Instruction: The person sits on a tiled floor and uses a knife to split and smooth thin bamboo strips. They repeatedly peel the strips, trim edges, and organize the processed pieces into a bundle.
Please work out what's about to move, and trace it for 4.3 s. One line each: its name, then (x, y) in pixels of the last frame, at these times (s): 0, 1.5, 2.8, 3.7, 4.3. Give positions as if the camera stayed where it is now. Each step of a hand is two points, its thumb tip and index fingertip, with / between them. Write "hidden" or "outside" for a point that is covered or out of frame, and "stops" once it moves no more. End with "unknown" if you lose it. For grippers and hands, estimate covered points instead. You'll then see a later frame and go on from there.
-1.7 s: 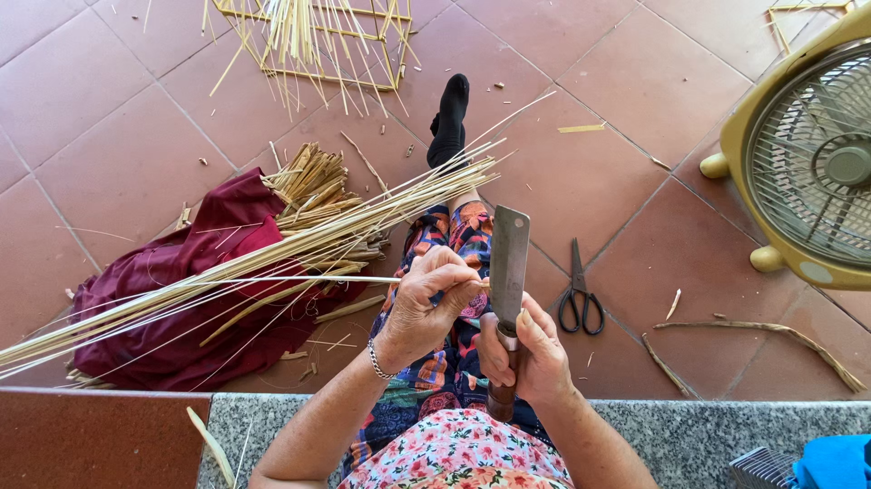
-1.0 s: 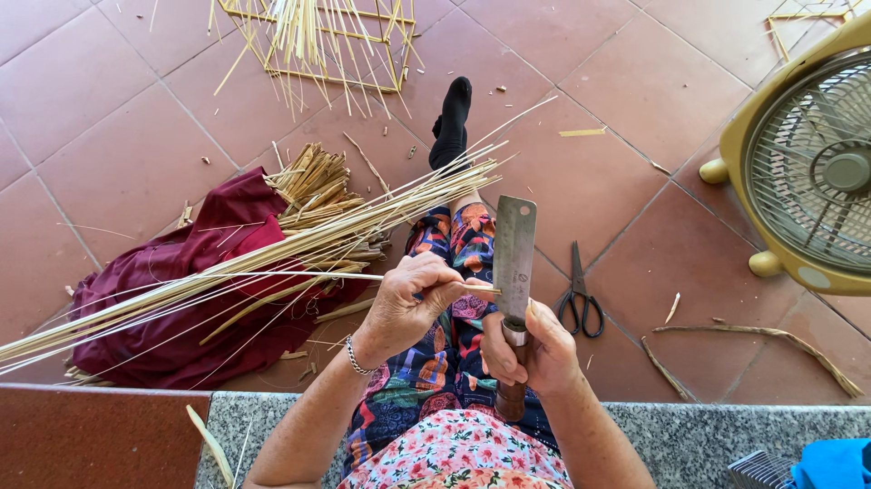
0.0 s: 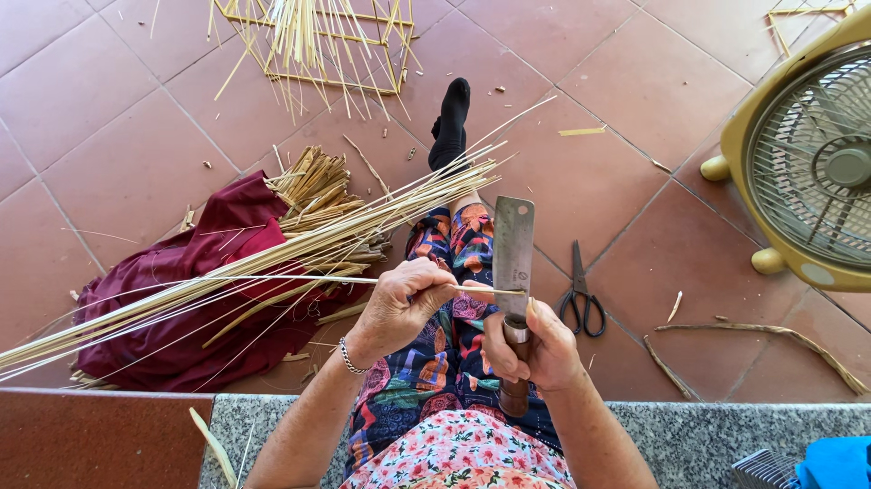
cleaver knife with wooden handle: (513, 296) (523, 289) (487, 307) (468, 307) (474, 295)
long bamboo strip: (361, 280) (408, 283) (468, 297) (482, 292) (480, 276)
left hand: (457, 294)/(454, 288) (440, 288)/(441, 285) (447, 304)/(447, 302) (450, 299)/(449, 295) (430, 293)/(435, 293)
right hand: (536, 301)/(469, 283) (549, 287)/(499, 271) (506, 306)/(452, 292) (490, 302)/(450, 301) (495, 291)/(438, 276)

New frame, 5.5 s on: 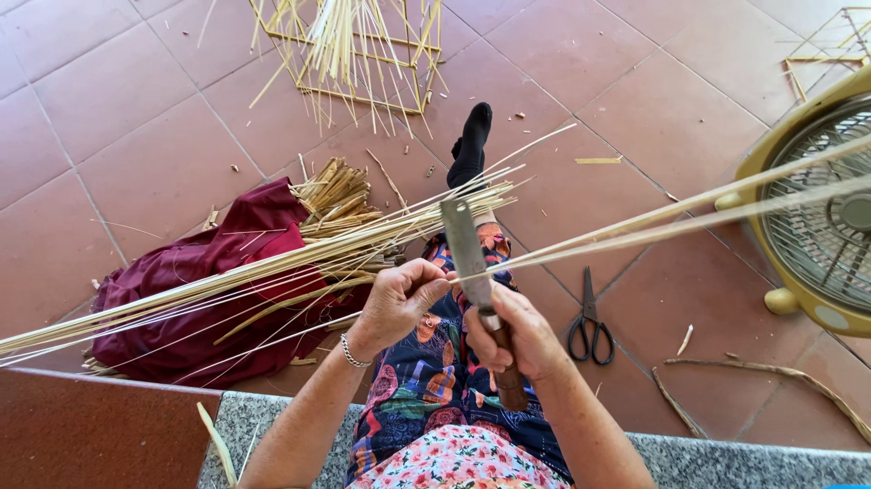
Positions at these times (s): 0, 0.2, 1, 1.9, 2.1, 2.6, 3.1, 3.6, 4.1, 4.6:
cleaver knife with wooden handle: (482, 299) (474, 299) (458, 294) (451, 293) (471, 277) (454, 286) (482, 269) (573, 254) (540, 246) (464, 269)
long bamboo strip: (497, 269) (493, 270) (478, 258) (498, 238) (523, 224) (548, 196) (574, 194) (518, 157) (532, 124) (537, 156)
left hand: (447, 286)/(447, 285) (446, 287)/(447, 287) (434, 282)/(436, 283) (427, 278)/(432, 279) (416, 279)/(422, 282) (426, 274)/(432, 277) (419, 277)/(421, 276) (382, 240)/(381, 238) (370, 259)/(368, 255) (421, 281)/(418, 278)
right hand: (494, 286)/(454, 277) (491, 289)/(454, 286) (475, 278)/(440, 281) (467, 277)/(433, 273) (486, 261)/(453, 258) (469, 274)/(433, 259) (498, 252)/(453, 241) (591, 239)/(555, 216) (556, 223)/(522, 209) (462, 239)/(459, 283)

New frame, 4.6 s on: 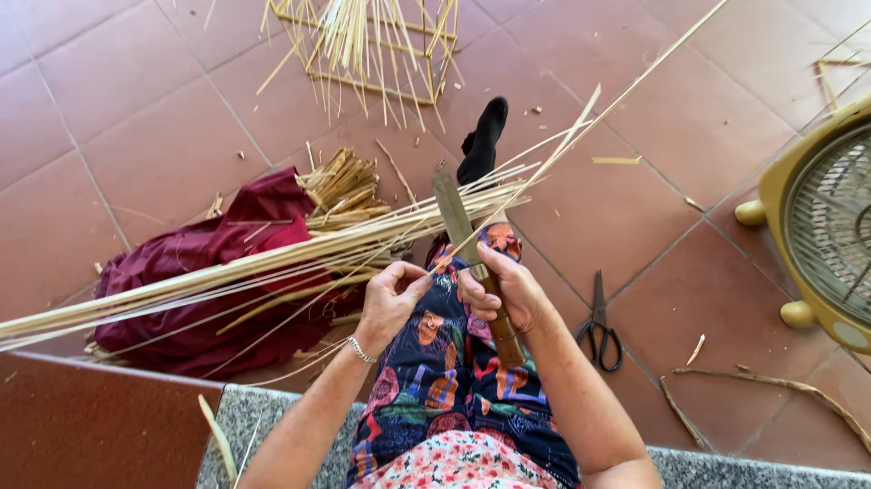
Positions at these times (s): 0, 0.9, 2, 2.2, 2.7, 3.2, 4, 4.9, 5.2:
cleaver knife with wooden handle: (478, 268) (487, 273) (548, 251) (544, 254) (466, 299) (470, 292) (457, 312) (456, 312) (435, 324)
long bamboo strip: (558, 153) (448, 162) (257, 291) (233, 277) (242, 231) (487, 169) (471, 171) (491, 162) (490, 158)
thin bamboo sliver: hidden (569, 166) (526, 241) (521, 237) (484, 248) (483, 252) (466, 263) stops
left hand: (432, 277)/(430, 275) (476, 219)/(471, 225) (298, 279)/(313, 281) (289, 266)/(305, 269) (329, 228)/(341, 232) (424, 273)/(427, 268) (429, 296)/(422, 305) (413, 308)/(408, 321) (412, 308)/(408, 320)
right hand: (476, 237)/(471, 282) (489, 256)/(484, 267) (554, 233)/(531, 244) (556, 235)/(524, 239) (473, 280)/(457, 289) (479, 270)/(459, 288) (462, 294)/(440, 301) (459, 291)/(437, 293) (437, 307)/(421, 320)

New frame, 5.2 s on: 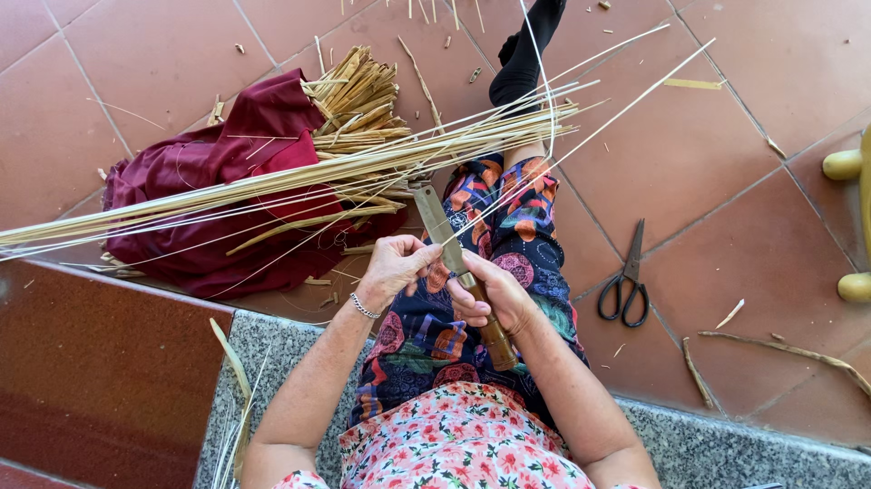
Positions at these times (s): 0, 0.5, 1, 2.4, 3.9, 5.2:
cleaver knife with wooden handle: (460, 270) (476, 264) (459, 271) (477, 337) (415, 292) (405, 272)
long bamboo strip: (544, 82) (568, 77) (559, 72) (474, 159) (427, 212) (462, 182)
left hand: (436, 249)/(431, 261) (420, 258)/(416, 269) (421, 258)/(416, 270) (431, 203)/(442, 203) (374, 311)/(384, 303) (366, 267)/(370, 264)
right hand: (464, 252)/(446, 264) (480, 243)/(447, 241) (464, 255)/(440, 251) (473, 327)/(452, 324) (411, 292)/(396, 265) (404, 277)/(394, 243)

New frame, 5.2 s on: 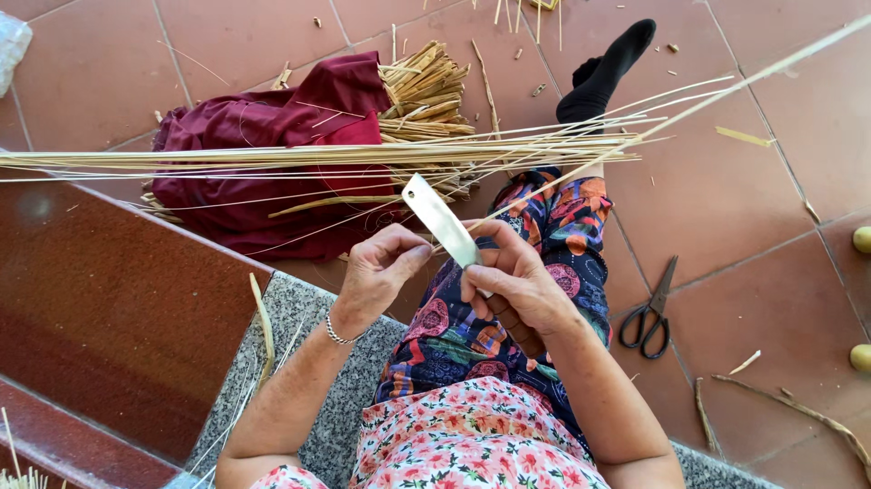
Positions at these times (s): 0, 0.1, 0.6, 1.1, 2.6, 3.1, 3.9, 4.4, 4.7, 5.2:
cleaver knife with wooden handle: (471, 265) (480, 265) (507, 273) (514, 273) (539, 243) (506, 257) (554, 233) (593, 221) (535, 251) (577, 236)
long bamboo strip: (544, 187) (549, 200) (521, 204) (524, 209) (471, 234) (513, 207) (531, 210) (558, 198) (571, 195) (534, 223)
left hand: (426, 252)/(430, 251) (430, 242)/(434, 246) (461, 256)/(459, 253) (453, 237)/(449, 238) (258, 230)/(250, 222) (465, 249)/(457, 228) (419, 268)/(418, 260) (411, 271)/(417, 254) (497, 242)/(499, 234) (454, 265)/(460, 261)
right hand: (471, 270)/(463, 235) (481, 268)/(474, 234) (508, 266)/(487, 235) (511, 259)/(484, 236) (540, 227)/(538, 194) (508, 243)/(503, 211) (558, 219)/(555, 194) (598, 209)/(598, 178) (536, 243)/(525, 215) (579, 225)/(570, 214)

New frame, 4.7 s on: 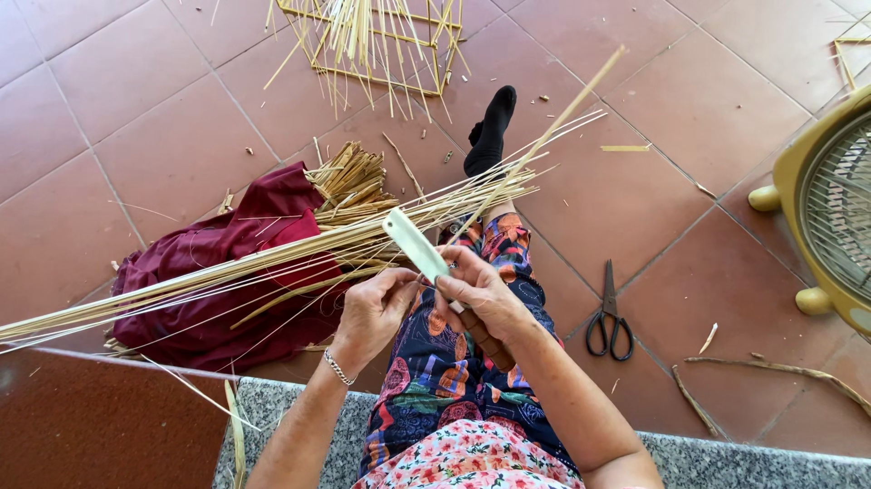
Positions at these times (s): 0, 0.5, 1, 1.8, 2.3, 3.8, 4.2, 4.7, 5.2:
cleaver knife with wooden handle: (446, 285) (480, 263) (523, 238) (544, 226) (512, 254) (471, 307) (464, 318) (495, 323) (500, 327)
long bamboo strip: (463, 231) (445, 262) (451, 265) (450, 273) (463, 237) (306, 341) (312, 328) (302, 308) (285, 303)
left hand: (416, 287)/(417, 280) (388, 320)/(393, 314) (368, 333)/(372, 312) (340, 238)/(310, 193) (410, 262)/(407, 258) (329, 330)/(326, 311) (426, 284)/(426, 277) (423, 281)/(419, 281) (455, 292)/(454, 286)
right hand: (443, 279)/(431, 258) (477, 253)/(470, 246) (525, 227)/(518, 216) (543, 213)/(539, 202) (512, 242)/(502, 220) (470, 294)/(461, 259) (463, 305)/(454, 267) (500, 304)/(492, 258) (515, 298)/(479, 271)

